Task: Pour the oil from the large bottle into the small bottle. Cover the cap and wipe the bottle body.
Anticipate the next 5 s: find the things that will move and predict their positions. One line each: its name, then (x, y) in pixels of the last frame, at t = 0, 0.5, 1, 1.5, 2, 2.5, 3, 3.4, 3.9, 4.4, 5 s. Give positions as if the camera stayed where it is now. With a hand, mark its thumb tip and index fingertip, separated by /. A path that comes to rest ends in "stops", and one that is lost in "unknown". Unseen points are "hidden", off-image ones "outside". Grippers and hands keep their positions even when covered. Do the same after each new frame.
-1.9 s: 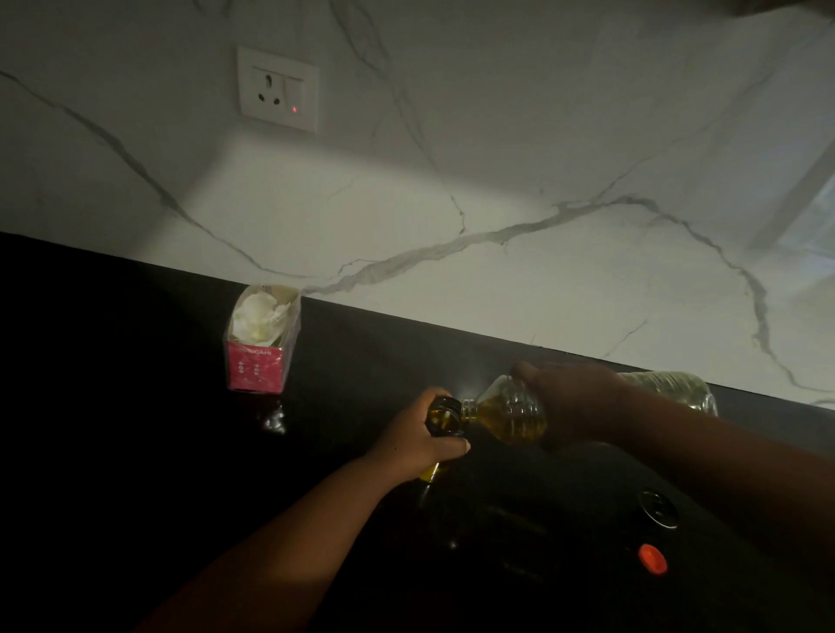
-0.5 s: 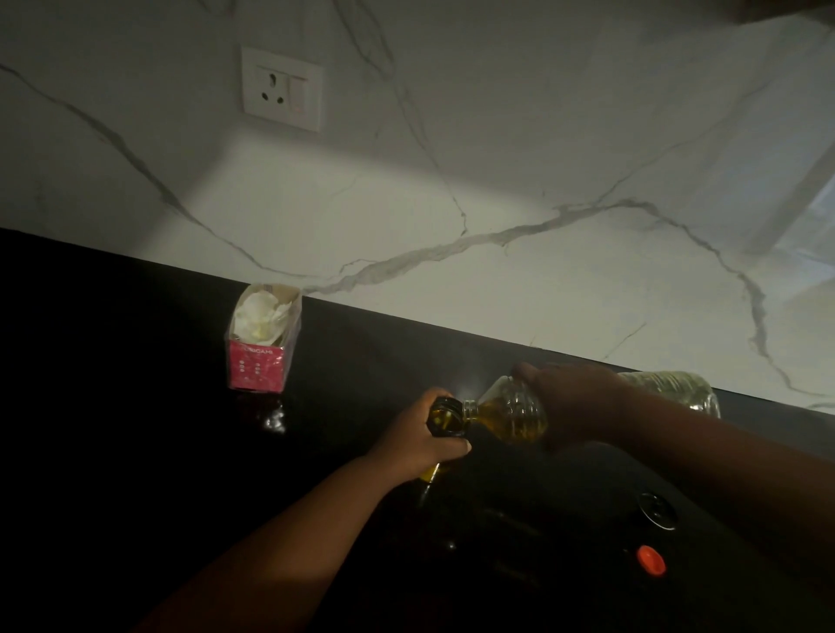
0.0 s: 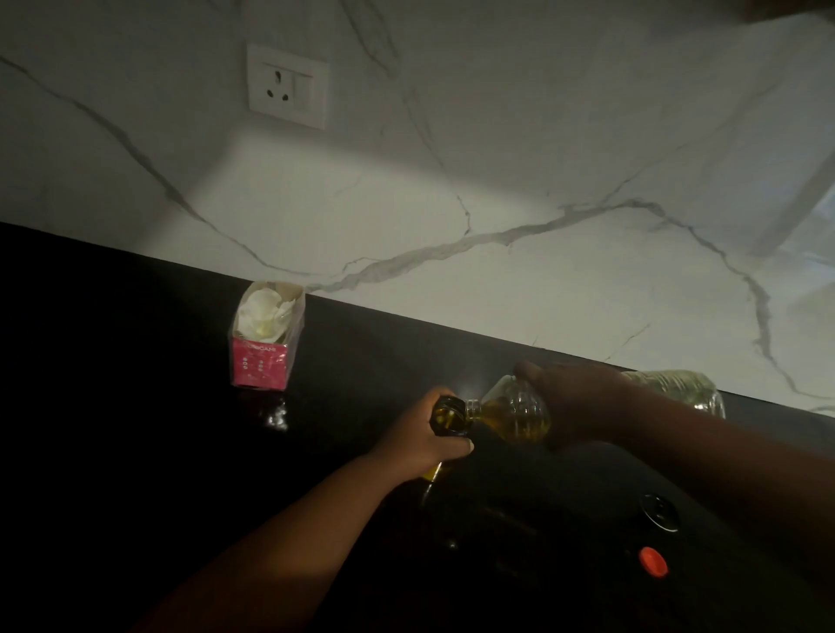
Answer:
large clear plastic oil bottle: (594, 405) (594, 405) (594, 404) (593, 403) (593, 402) (593, 408) (582, 438) (565, 455) (566, 459) (594, 449) (598, 444)
left hand: (474, 446)/(464, 399) (474, 446)/(464, 399) (473, 446)/(465, 400) (474, 447)/(463, 399) (475, 446)/(465, 400) (476, 446)/(464, 400) (473, 447)/(463, 402) (472, 448)/(462, 401) (473, 452)/(458, 403) (491, 456)/(442, 386) (570, 446)/(495, 368)
right hand: (546, 444)/(515, 370) (547, 444)/(514, 368) (546, 441)/(514, 366) (545, 441)/(513, 366) (546, 440)/(514, 368) (545, 447)/(514, 371) (535, 469)/(516, 387) (531, 480)/(516, 397) (533, 468)/(541, 395) (580, 454)/(617, 383) (621, 497)/(621, 405)

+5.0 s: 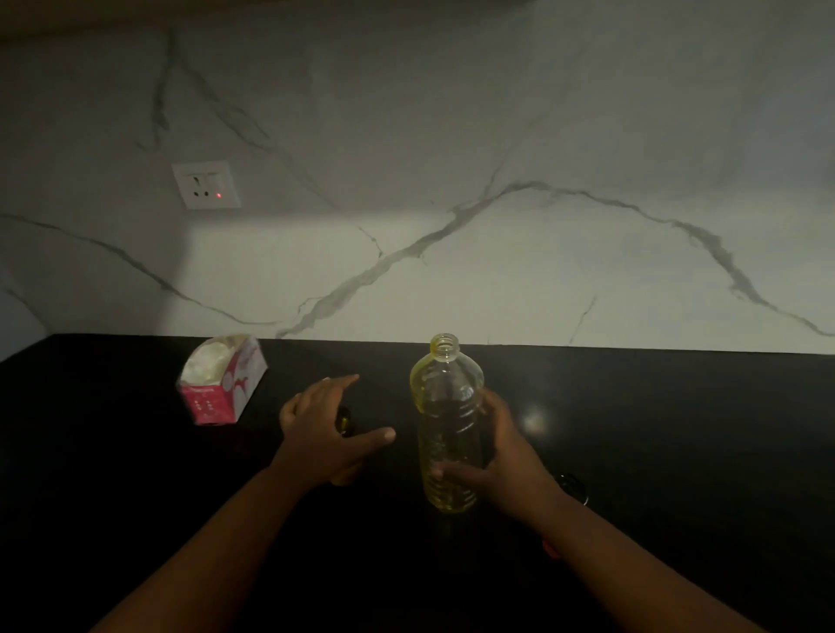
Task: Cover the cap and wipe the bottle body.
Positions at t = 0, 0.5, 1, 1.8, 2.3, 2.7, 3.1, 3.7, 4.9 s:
black spout cap with metal rim: (571, 491) (571, 491) (569, 481) (349, 362) (341, 411) (337, 423) (335, 424) (323, 416) (330, 417)
red screw cap: (551, 548) (551, 548) (551, 548) (551, 548) hidden hidden hidden hidden (557, 527)
left hand: (394, 429)/(359, 371) (456, 473)/(412, 395) (471, 470)/(436, 401) (345, 445)/(319, 381) (345, 441)/(347, 404) (344, 446)/(344, 407) (343, 447)/(344, 410) (339, 445)/(322, 375) (559, 604)/(548, 529)
right hand: (433, 470)/(469, 384) (561, 525)/(597, 460) (555, 499)/(572, 455) (328, 399)/(360, 334) (334, 409)/(323, 391) (327, 414)/(323, 398) (324, 414)/(321, 406) (311, 410)/(324, 367) (544, 532)/(550, 520)

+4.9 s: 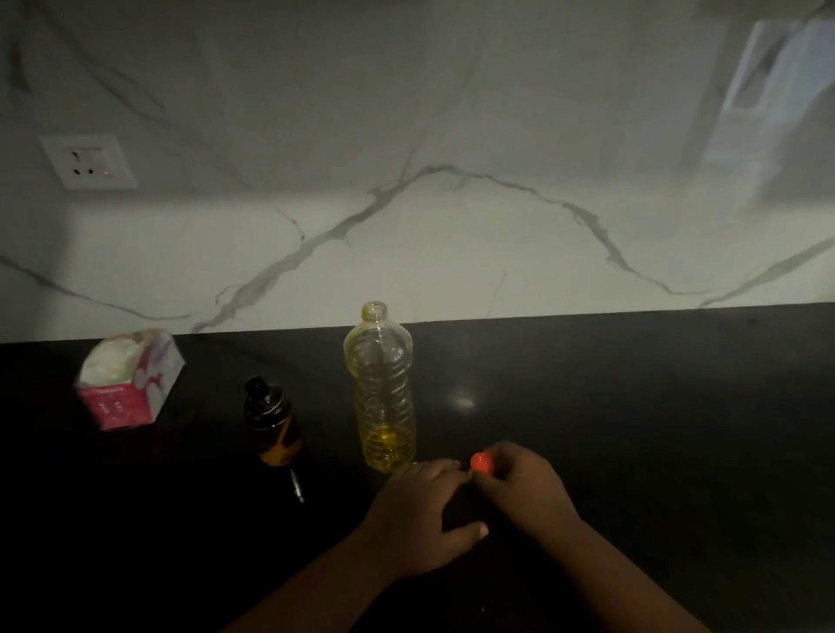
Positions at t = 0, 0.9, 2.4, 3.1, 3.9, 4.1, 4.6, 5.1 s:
large clear plastic oil bottle: (382, 392) (388, 403) (407, 397) stops
red screw cap: (481, 463) hidden (385, 305) stops
white tissue piece: hidden hidden hidden hidden (109, 350) (106, 352) (98, 350) (84, 327)
left hand: (486, 522)/(474, 466) (409, 356)/(388, 311) (369, 349)/(339, 283) (104, 377)/(40, 350) (133, 386)/(99, 346) (134, 382)/(100, 348) (128, 386)/(91, 348) (89, 351)/(86, 343)
right hand: (471, 470)/(475, 459) (366, 307)/(353, 298) (348, 316)/(374, 249) (84, 353)/(79, 334) (115, 361)/(120, 352) (111, 356)/(119, 351) (99, 334)/(110, 343) (84, 336)/(82, 318)

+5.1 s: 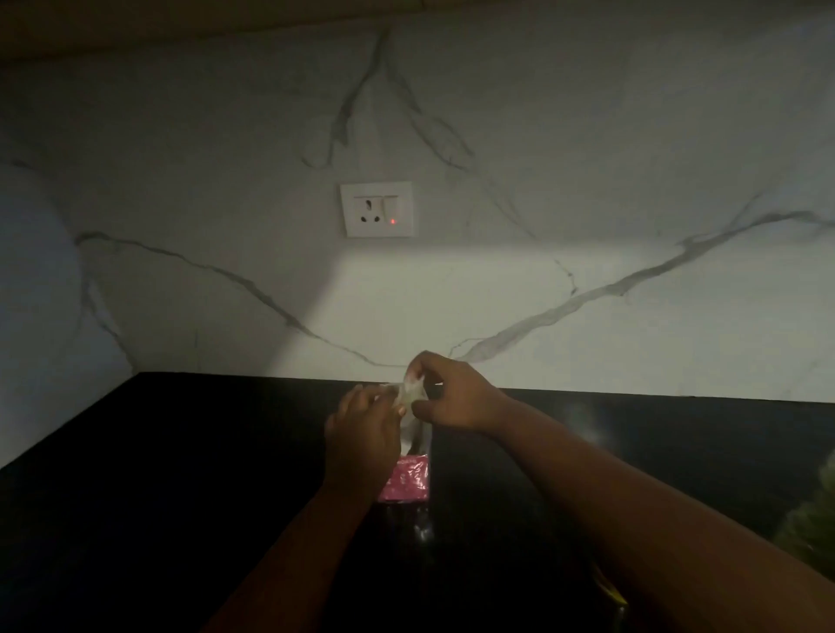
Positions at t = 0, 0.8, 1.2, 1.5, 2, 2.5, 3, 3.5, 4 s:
small dark oil bottle: (611, 581) (611, 581) (648, 562) (653, 563) (647, 563) (645, 564) (662, 577) (633, 575) (627, 583)
black spout cap with metal rim: (662, 533) (662, 533) (662, 525) (666, 523) (659, 521) (656, 522) (675, 533) (641, 533) (635, 540)
white tissue piece: (411, 395) (711, 558) (682, 557) (690, 537) (677, 550) (668, 562) (669, 549) (666, 577) (671, 605)
left hand: (396, 418)/(389, 406) (690, 546)/(638, 450) (676, 565)/(653, 474) (686, 557)/(654, 469) (658, 520)/(649, 479) (651, 526)/(657, 486) (704, 552)/(690, 492) (668, 568)/(614, 465) (671, 582)/(619, 473)
right hand: (412, 407)/(408, 384) (738, 546)/(720, 537) (692, 557)/(679, 553) (690, 531)/(666, 542) (684, 542)/(653, 557) (674, 544)/(630, 557) (684, 545)/(634, 558) (686, 575)/(646, 577) (678, 577)/(642, 596)

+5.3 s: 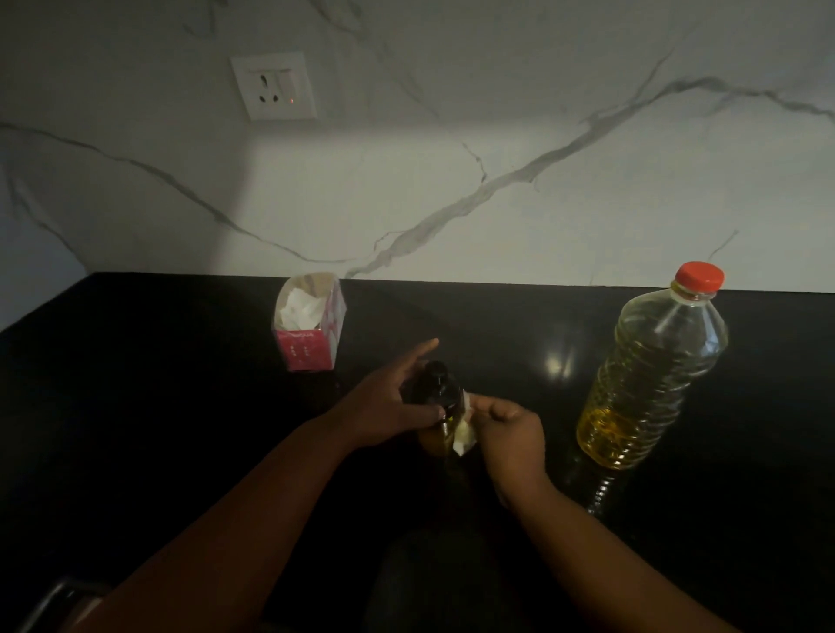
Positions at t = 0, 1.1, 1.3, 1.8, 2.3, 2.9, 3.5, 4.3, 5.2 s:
small dark oil bottle: (437, 418) (427, 426) (427, 427) (427, 429) (423, 433) (429, 441) (430, 447) (428, 435) (433, 456)
black spout cap with metal rim: (437, 384) (426, 392) (428, 392) (429, 394) (423, 399) (431, 405) (434, 408) (431, 397) (436, 418)
white tissue piece: (465, 431) (456, 455) (457, 413) (455, 411) (447, 416) (457, 424) (449, 414) (454, 426) (460, 432)
left hand: (442, 416)/(438, 337) (452, 427)/(428, 343) (450, 428)/(433, 342) (443, 426)/(422, 351) (444, 443)/(416, 348) (442, 458)/(427, 351) (446, 451)/(412, 349) (441, 435)/(401, 326) (449, 461)/(415, 354)
right hand: (470, 416)/(455, 401) (465, 443)/(444, 429) (466, 407)/(447, 396) (465, 406)/(445, 397) (458, 419)/(439, 400) (467, 423)/(443, 406) (456, 410)/(433, 407) (462, 410)/(442, 402) (472, 424)/(447, 397)

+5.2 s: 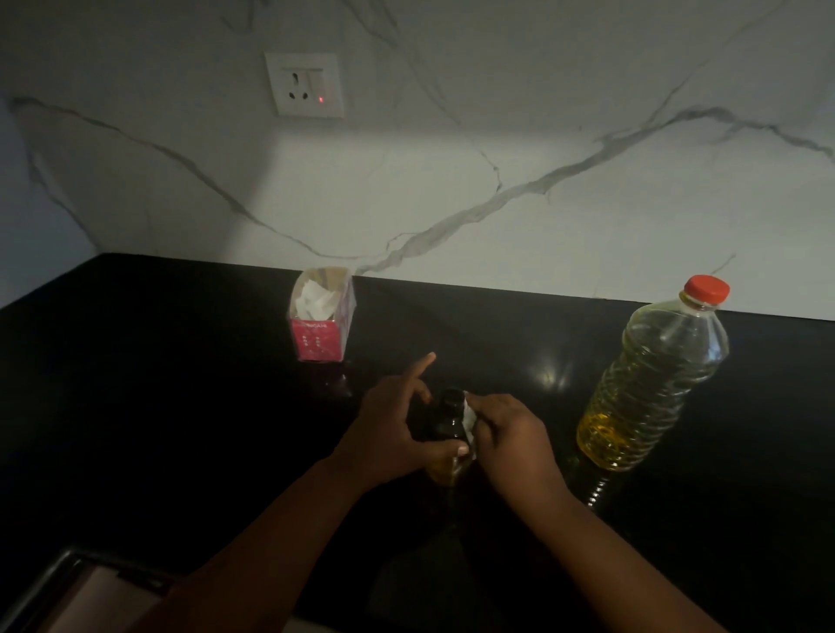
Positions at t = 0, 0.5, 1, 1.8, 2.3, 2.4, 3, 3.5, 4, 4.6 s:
small dark oil bottle: (447, 444) (448, 440) (450, 442) (471, 454) (471, 454) (471, 454) (471, 454) hidden hidden hidden
white tissue piece: (470, 426) (471, 424) (473, 425) (485, 479) (742, 444) (762, 414) (732, 321) (724, 366) (676, 414) (731, 327)
left hand: (460, 450)/(432, 347) (462, 454)/(441, 343) (462, 449)/(438, 339) (474, 444)/(440, 330) (724, 329)/(724, 249) (733, 310)/(753, 248) (721, 291)/(750, 278) (727, 283)/(758, 273) (728, 283)/(768, 270) (725, 285)/(759, 275)
right hand: (482, 418)/(459, 392) (478, 418)/(460, 398) (477, 416)/(447, 404) (497, 477)/(481, 465) (762, 444)/(767, 427) (790, 416)/(795, 395) (697, 353)/(714, 307) (711, 379)/(673, 384) (653, 424)/(632, 426) (716, 352)/(713, 325)

